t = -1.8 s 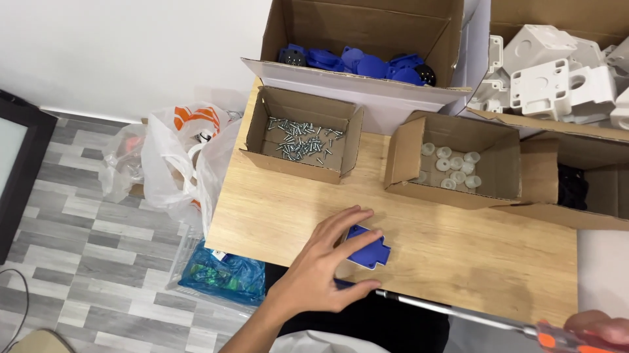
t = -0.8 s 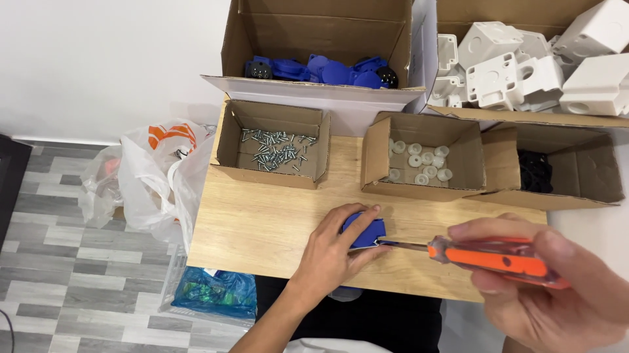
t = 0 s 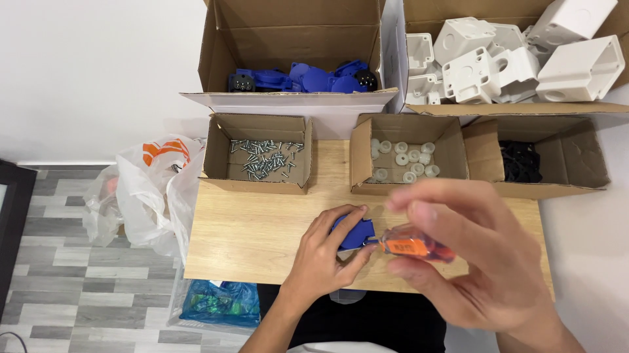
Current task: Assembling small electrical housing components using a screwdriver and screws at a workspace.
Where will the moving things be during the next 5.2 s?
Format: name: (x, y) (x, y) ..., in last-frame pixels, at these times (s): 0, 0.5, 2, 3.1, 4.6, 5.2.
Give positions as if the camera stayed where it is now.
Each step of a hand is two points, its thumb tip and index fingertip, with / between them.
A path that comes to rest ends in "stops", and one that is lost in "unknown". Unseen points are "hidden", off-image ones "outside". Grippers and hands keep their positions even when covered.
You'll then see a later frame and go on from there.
right hand: (398, 259)/(418, 210) (373, 261)/(409, 228) (384, 248)/(412, 235) (424, 251)/(404, 198) (421, 260)/(391, 215) (401, 255)/(399, 207)

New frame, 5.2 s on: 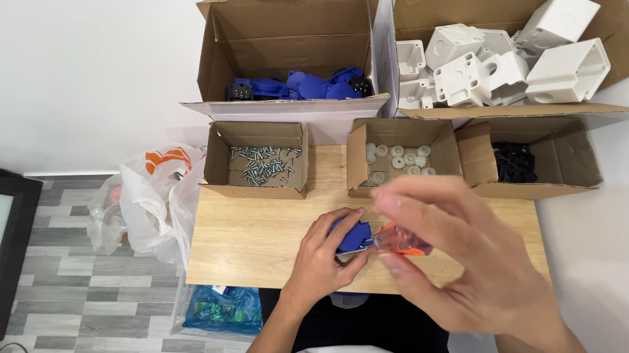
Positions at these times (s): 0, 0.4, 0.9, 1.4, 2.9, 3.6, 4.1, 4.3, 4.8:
orange-handled screwdriver: (398, 239) (398, 238) (398, 246) (401, 246) (393, 258) (383, 268) (479, 240) (485, 206) (468, 282)
left hand: (371, 248)/(361, 211) (369, 246)/(362, 211) (370, 248)/(360, 214) (374, 251)/(361, 212) (373, 258)/(363, 220) (369, 259)/(361, 221) (369, 261)/(359, 222) (358, 268)/(338, 228) (267, 167)/(267, 150)
right hand: (391, 251)/(386, 205) (380, 252)/(388, 209) (408, 266)/(386, 209) (360, 273)/(385, 208) (370, 263)/(398, 227) (365, 259)/(394, 238) (488, 235)/outside (519, 225)/(569, 228) (471, 295)/(466, 289)

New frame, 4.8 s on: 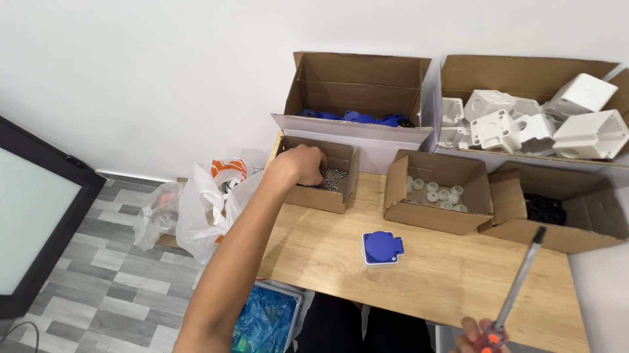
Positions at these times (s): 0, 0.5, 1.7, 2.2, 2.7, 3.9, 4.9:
orange-handled screwdriver: (498, 329) (451, 334) (438, 325) (436, 331) (431, 332) (508, 335) (499, 285)
small silver screw: hidden hidden (347, 184) (360, 234) (365, 242) (374, 284) (392, 265)
left hand: (320, 183)/(321, 170) (310, 177)/(313, 177) (347, 186)/(349, 185) (361, 239)/(365, 232) (366, 247)/(371, 240) (372, 277)/(381, 244) (400, 280)/(393, 229)
right hand: (501, 343)/(496, 335) (464, 349)/(441, 346) (451, 348)/(444, 330) outside/(450, 333) outside/(445, 334) outside/(568, 347) (553, 308)/(546, 266)

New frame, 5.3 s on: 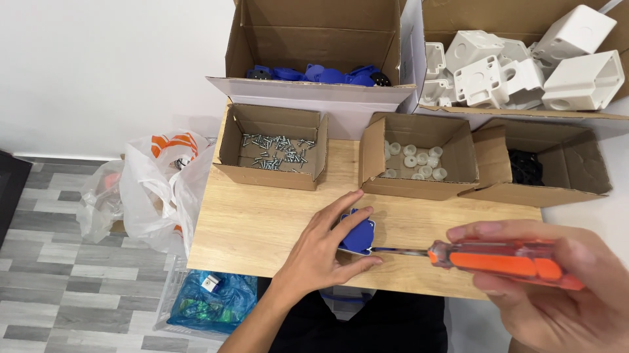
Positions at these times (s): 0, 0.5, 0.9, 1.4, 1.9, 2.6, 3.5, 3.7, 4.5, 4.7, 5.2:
orange-handled screwdriver: (467, 257) (428, 252) (428, 254) (422, 251) (421, 258) (422, 254) (423, 254) (433, 248) (428, 251) (420, 253) (417, 255)
right hand: (478, 277)/(465, 238) (444, 269)/(466, 228) (410, 271)/(465, 234) (430, 263)/(461, 225) (438, 275)/(450, 230) (440, 269)/(451, 215) (443, 266)/(451, 234) (412, 263)/(468, 219) (402, 264)/(460, 219) (418, 270)/(447, 219) (404, 268)/(440, 227)

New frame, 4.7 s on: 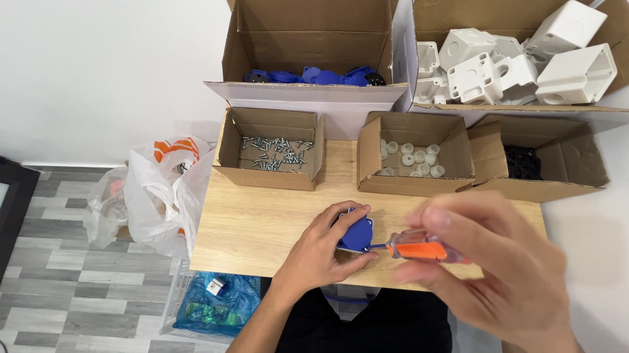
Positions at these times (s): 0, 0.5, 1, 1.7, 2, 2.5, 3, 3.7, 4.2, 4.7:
right hand: (412, 263)/(437, 211) (399, 262)/(430, 220) (426, 256)/(422, 214) (433, 262)/(419, 214) (397, 263)/(430, 213) (426, 263)/(423, 218) (403, 263)/(419, 205) (395, 271)/(414, 209) (401, 265)/(410, 212) (415, 257)/(408, 193)

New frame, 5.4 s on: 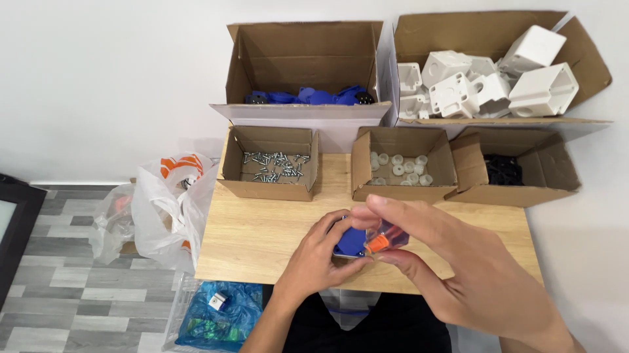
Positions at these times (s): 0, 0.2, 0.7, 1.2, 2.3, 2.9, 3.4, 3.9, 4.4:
orange-handled screwdriver: (383, 238) (394, 237) (423, 240) (411, 232) (409, 241) (426, 233) (455, 247) (381, 178) (316, 137)
white socket housing with blue lid: (350, 241) (351, 240) (357, 242) (348, 246) (366, 226) (368, 219) (366, 221) (363, 220) (359, 220)
small silver screw: hidden hidden hidden hidden hidden (378, 221) (389, 246) (375, 230) (371, 231)
left hand: (370, 260)/(359, 217) (369, 258)/(361, 216) (376, 257)/(363, 216) (371, 260)/(352, 218) (378, 244)/(378, 215) (387, 243)/(381, 208) (388, 242)/(382, 207) (382, 241)/(381, 205) (378, 244)/(378, 208)
right hand: (387, 258)/(372, 203) (378, 260)/(385, 209) (417, 258)/(403, 203) (408, 257)/(393, 202) (426, 227)/(381, 224) (448, 252)/(418, 218) (462, 238)/(443, 248) (415, 197)/(400, 160) (324, 150)/(321, 128)

